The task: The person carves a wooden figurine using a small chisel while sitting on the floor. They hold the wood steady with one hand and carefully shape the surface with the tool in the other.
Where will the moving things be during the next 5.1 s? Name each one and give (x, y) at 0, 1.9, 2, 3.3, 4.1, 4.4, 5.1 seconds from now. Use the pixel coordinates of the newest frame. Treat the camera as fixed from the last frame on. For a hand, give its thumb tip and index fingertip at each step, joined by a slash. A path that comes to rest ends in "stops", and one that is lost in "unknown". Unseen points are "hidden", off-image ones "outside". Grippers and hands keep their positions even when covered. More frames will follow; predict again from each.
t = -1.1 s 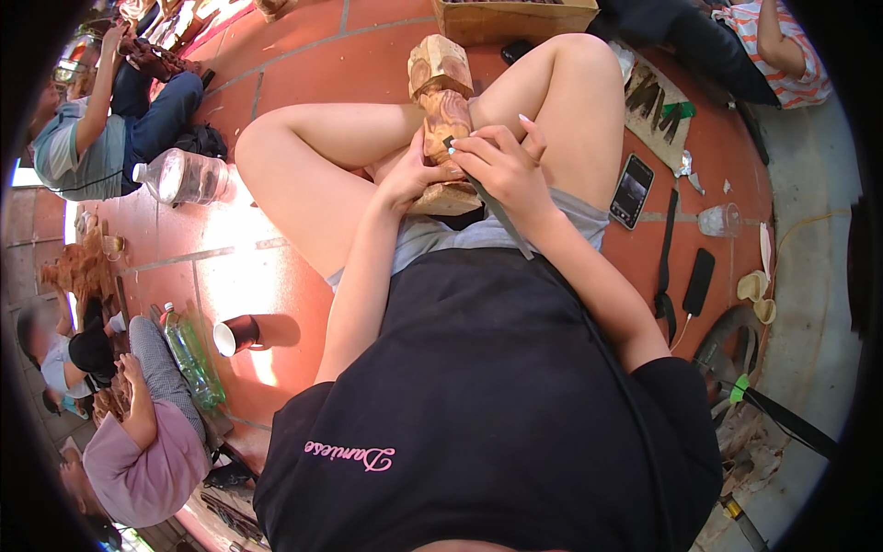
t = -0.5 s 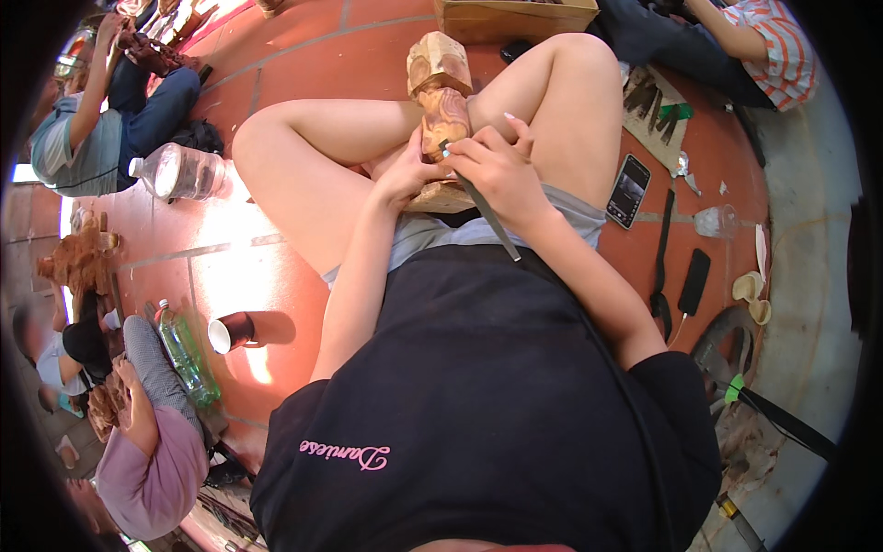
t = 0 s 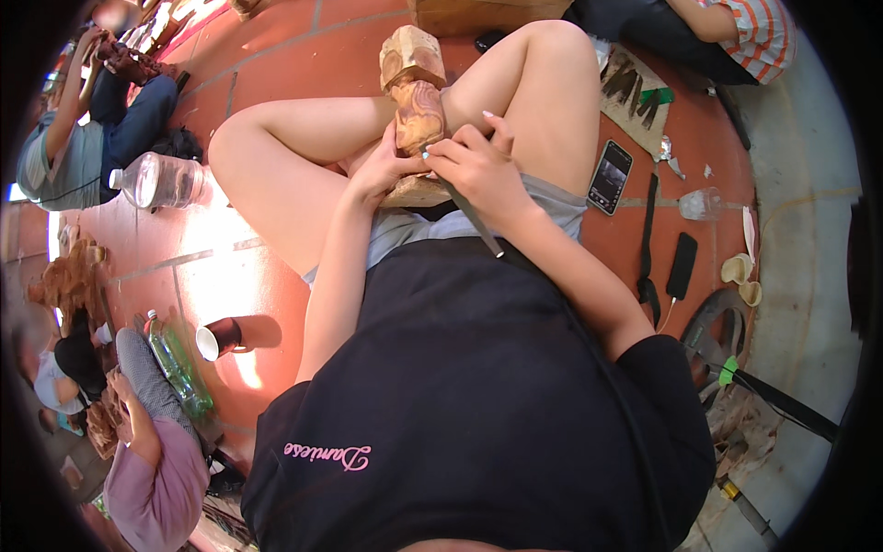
thin metal chisel: (465, 207) (495, 167) (492, 173) (493, 173) (499, 146) (502, 137) (501, 125)
left hand: (430, 165)/(413, 113) (435, 169)/(413, 122) (435, 168)/(411, 120) (412, 130)/(417, 124) (403, 125)/(423, 121) (398, 123)/(419, 117) (403, 130)/(419, 121)
right hand: (447, 169)/(435, 165) (452, 150)/(449, 139) (451, 153)/(449, 142) (453, 151)/(453, 141) (452, 140)/(448, 129) (451, 132)/(447, 122) (451, 127)/(447, 118)

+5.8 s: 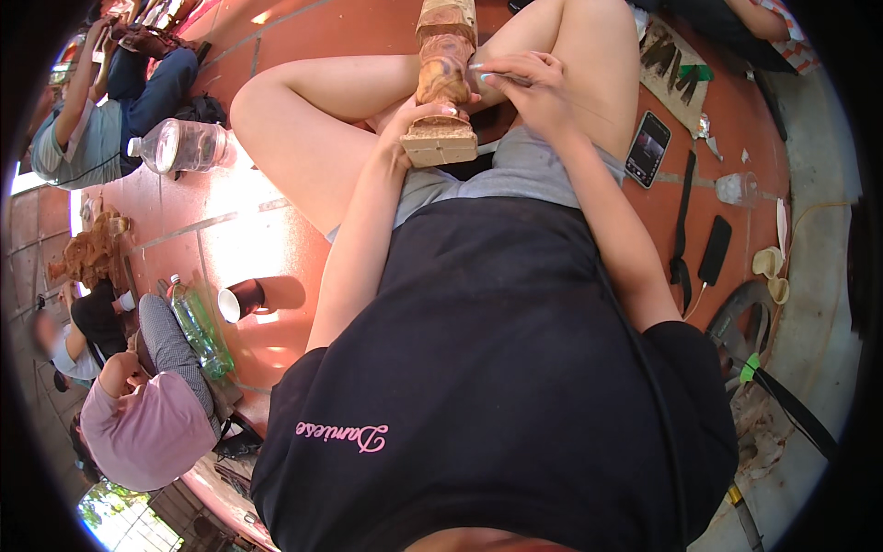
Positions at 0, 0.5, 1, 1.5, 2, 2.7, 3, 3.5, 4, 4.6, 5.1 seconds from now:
left hand: (450, 107)/(460, 85) (448, 103)/(457, 83) (435, 100)/(462, 87) (445, 95)/(458, 98) (448, 111)/(458, 102) (455, 114)/(455, 103) (452, 111)/(454, 101) (448, 109)/(453, 104) (453, 112)/(455, 104) stops

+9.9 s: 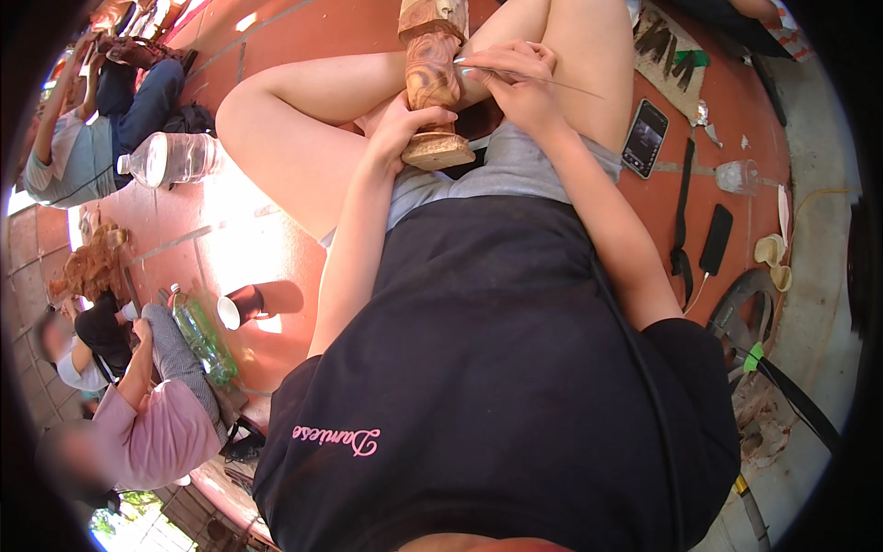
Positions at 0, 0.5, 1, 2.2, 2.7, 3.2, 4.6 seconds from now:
thin metal chisel: (528, 77) (528, 81) (524, 78) (522, 99) (536, 70) (527, 76) (519, 90)
left hand: (452, 116)/(445, 95) (453, 115)/(446, 95) (322, 95)/(301, 64) (460, 119)/(438, 112) (444, 112)/(455, 113) (444, 115)/(464, 115) (455, 119)/(464, 118)
right hand: (471, 75)/(467, 71) (471, 75)/(467, 71) (467, 83)/(464, 78) (467, 86)/(462, 80) (480, 61)/(477, 50) (478, 60)/(474, 46) (468, 80)/(460, 68)

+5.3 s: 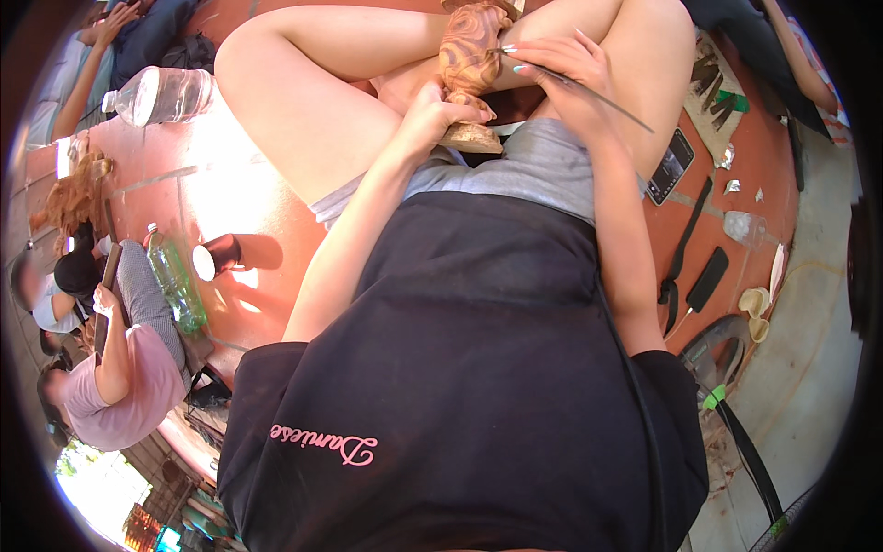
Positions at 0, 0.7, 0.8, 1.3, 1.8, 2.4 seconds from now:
thin metal chisel: (577, 84) (581, 83) (581, 80) (566, 89) stops
right hand: (519, 68)/(513, 55) (528, 49)/(524, 40) (525, 48)/(522, 44) (515, 59)/(515, 58) (510, 57)/(510, 54) (515, 64)/(516, 69)

